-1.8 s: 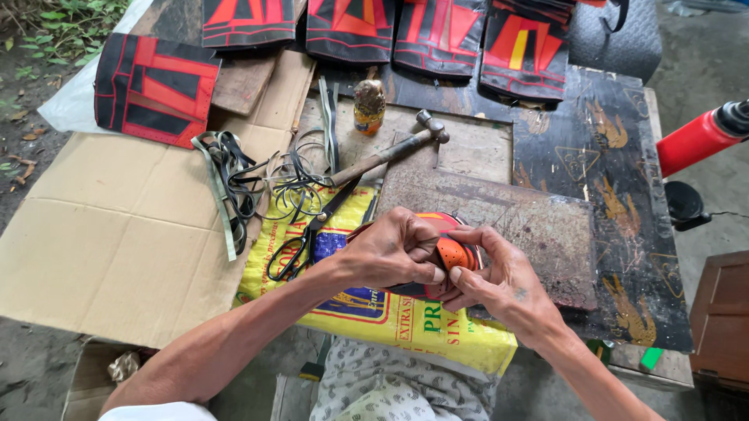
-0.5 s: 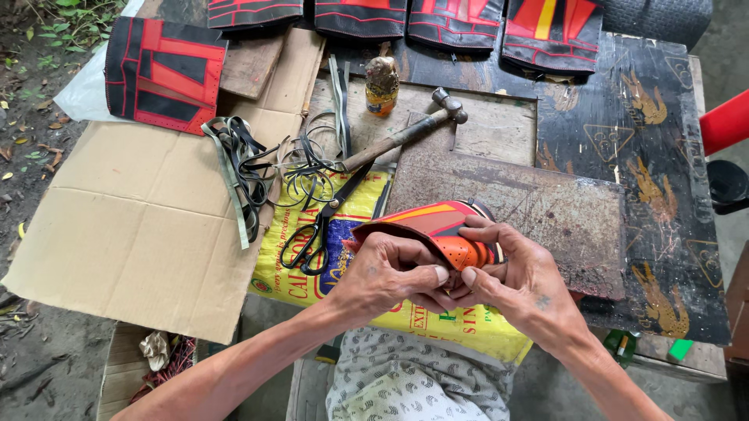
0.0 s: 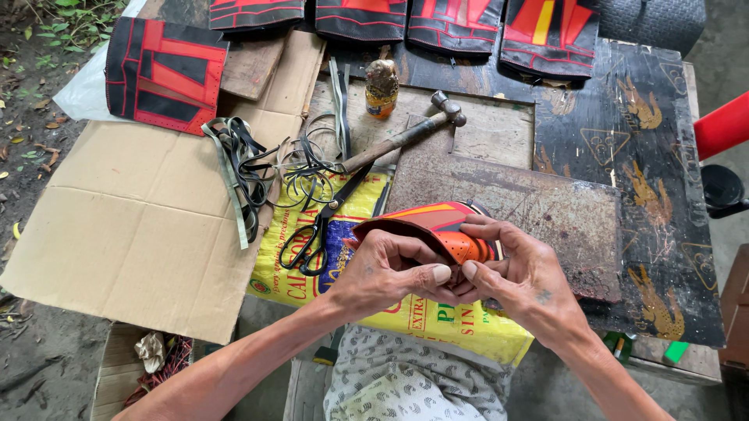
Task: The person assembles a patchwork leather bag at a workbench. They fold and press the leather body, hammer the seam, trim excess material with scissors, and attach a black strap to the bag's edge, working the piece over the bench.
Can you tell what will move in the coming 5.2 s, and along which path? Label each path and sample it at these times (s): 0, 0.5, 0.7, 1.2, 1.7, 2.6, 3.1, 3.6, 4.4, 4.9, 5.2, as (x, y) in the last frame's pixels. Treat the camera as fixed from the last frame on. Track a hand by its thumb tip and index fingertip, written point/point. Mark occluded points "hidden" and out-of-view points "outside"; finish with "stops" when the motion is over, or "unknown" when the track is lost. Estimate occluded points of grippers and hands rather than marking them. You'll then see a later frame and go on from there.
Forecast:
curved red, black and orange patchwork leather bag body: (431, 230) (423, 232) (423, 231) (426, 220) (437, 214) (458, 255) (473, 262) (476, 264) (471, 266) stops
left hand: (441, 275)/(449, 274) (437, 278)/(441, 280) (442, 278)/(447, 282) (429, 251)/(436, 250) (430, 241)/(440, 236) (447, 233)/(444, 200) (478, 236)/(492, 202) (483, 235)/(494, 202) (484, 223)/(491, 189) (484, 224)/(490, 195) (484, 217)/(493, 188)
right hand: (470, 265)/(469, 233) (453, 274)/(453, 237) (454, 275)/(453, 244) (456, 252)/(449, 217) (458, 241)/(456, 205) (478, 246)/(493, 186) (506, 241)/(501, 191) (525, 235)/(503, 188) (512, 227)/(501, 187) (506, 227)/(501, 188) (496, 218)/(492, 179)

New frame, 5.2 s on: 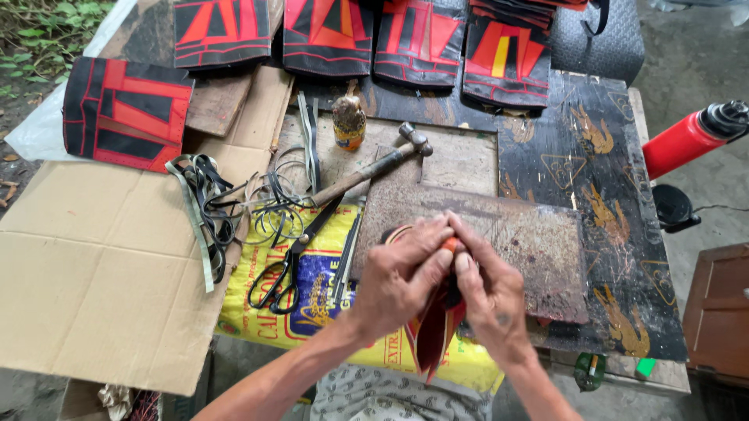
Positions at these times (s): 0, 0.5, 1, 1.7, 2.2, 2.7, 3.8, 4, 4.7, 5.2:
curved red, black and orange patchwork leather bag body: (435, 306) (414, 277) (418, 257) (421, 262) (420, 293) (425, 298) (423, 293) (425, 280) (425, 282) (425, 272)
left hand: (449, 254)/(455, 225) (425, 386)/(403, 310) (407, 292)/(423, 267) (429, 301)/(425, 283) (431, 356)/(425, 342) (443, 368)/(436, 355) (445, 350)/(440, 340) (434, 329)/(429, 319) (440, 340)/(430, 336) (419, 314)/(411, 310)
right hand: (461, 254)/(456, 214) (442, 257)/(430, 225) (437, 303)/(447, 252) (456, 316)/(461, 306) (457, 375)/(465, 364) (477, 386)/(482, 371) (471, 356)/(474, 348) (461, 350)/(466, 336) (465, 358)/(471, 343) (457, 334)/(460, 321)

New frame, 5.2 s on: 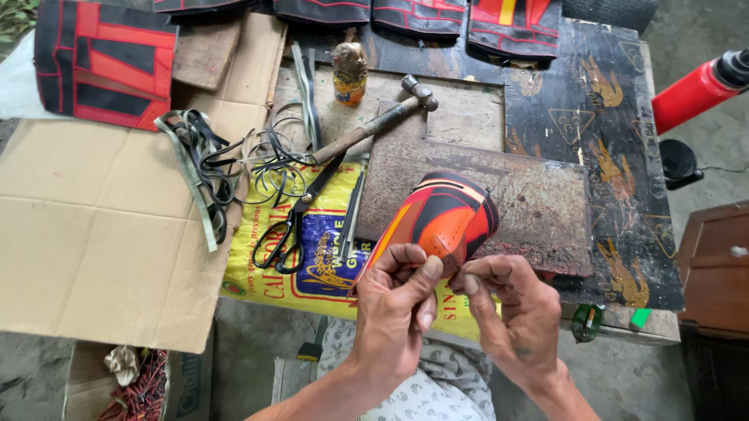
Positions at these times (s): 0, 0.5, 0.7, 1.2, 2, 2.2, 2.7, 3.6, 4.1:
curved red, black and orange patchwork leather bag body: (435, 222) (431, 221) (427, 227) (429, 201) (401, 213) (397, 212) (404, 209) (410, 206) (458, 196)
left hand: (430, 264)/(421, 260) (424, 261)/(414, 264) (435, 261)/(422, 266) (447, 261)/(434, 260) (453, 274)/(434, 292) (449, 275)/(435, 293) (448, 276)/(428, 293) (443, 265)/(437, 256) (436, 243)/(424, 234)
right hand: (467, 283)/(471, 270) (457, 278)/(461, 262) (461, 284)/(463, 264) (486, 262)/(490, 252) (466, 272)/(471, 259) (466, 273)/(468, 265) (462, 273)/(466, 262) (488, 240)/(483, 233) (476, 249)/(479, 240)

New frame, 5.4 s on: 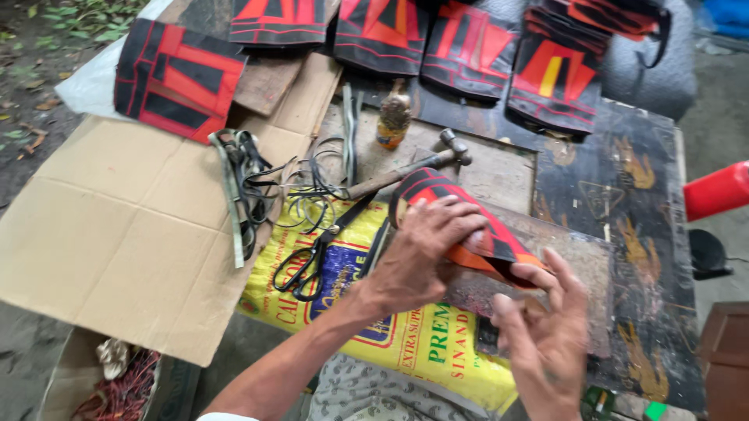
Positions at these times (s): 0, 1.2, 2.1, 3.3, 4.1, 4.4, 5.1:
curved red, black and orange patchwork leather bag body: (474, 228) (482, 242) (493, 233) (493, 235) (484, 233) (492, 230) (488, 209)
tangled bundle of black and grey straps: (241, 185) (241, 185) (255, 187) (202, 127) (201, 154) stops
small bunch of straight black and grey strips: (350, 132) (350, 132) (350, 132) (350, 132) (351, 128) (346, 95) (418, 201)
left hand: (444, 271)/(482, 221) (402, 276)/(399, 230) (254, 165)/(221, 155) (213, 133)/(158, 61) (353, 125)/(349, 127) (352, 73)/(349, 82) (431, 178)/(433, 184)
right hand: (509, 301)/(560, 256) (562, 304)/(556, 276) (462, 296)/(462, 265) (451, 299)/(455, 270) (451, 297)/(447, 275) (443, 299)/(444, 280) (434, 261)/(437, 240)

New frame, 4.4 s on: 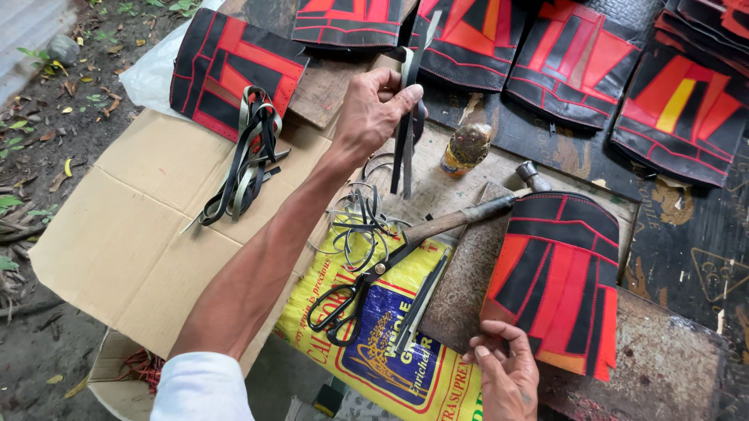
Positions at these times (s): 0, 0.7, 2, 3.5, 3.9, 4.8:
curved red, black and orange patchwork leather bag body: (556, 281) (562, 270) (567, 292) (561, 295) stops
small bunch of straight black and grey strips: (408, 111) (477, 250) (359, 143) stops
short black leather strap: hidden hidden (536, 359) (513, 359) (515, 359) (516, 367)
left hand: (420, 88)/(415, 96) (499, 230)/(498, 233) (515, 376)/(530, 356) (506, 369)/(504, 373) (506, 365)/(504, 369) (509, 376)/(508, 376)
right hand: (484, 347)/(489, 325) (485, 319)/(491, 291) (547, 368)/(551, 357) (531, 372)/(550, 340) (534, 370)/(550, 341) (534, 364)/(556, 343)

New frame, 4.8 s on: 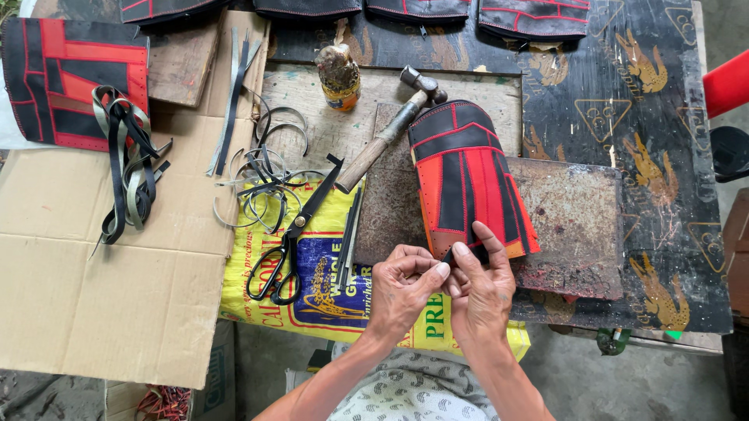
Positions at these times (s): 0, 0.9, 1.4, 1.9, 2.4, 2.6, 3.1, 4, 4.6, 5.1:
curved red, black and orange patchwork leather bag body: (468, 181) (469, 178) (469, 176) (470, 175) (470, 167) (471, 161) (486, 148) (509, 148) (522, 153) (518, 149)
short black leather strap: (448, 258) (454, 260) (457, 260) (465, 257) (477, 238) (491, 233) (521, 220) (566, 211) (574, 209) (579, 206)
left hand: (442, 268)/(444, 269) (447, 278)/(445, 279) (443, 279)/(444, 276) (448, 277)/(448, 274) (457, 257)/(455, 256) (472, 248)/(474, 248) (503, 237)/(503, 235) (550, 223)/(549, 215) (552, 219)/(547, 211) (556, 223)/(551, 214)
right hand: (461, 250)/(479, 225) (466, 247)/(488, 222) (477, 243)/(494, 219) (488, 240)/(501, 219) (508, 233)/(514, 212) (504, 225)/(529, 196) (551, 205)/(559, 189) (607, 191)/(602, 192) (626, 188)/(618, 194) (630, 183)/(621, 186)

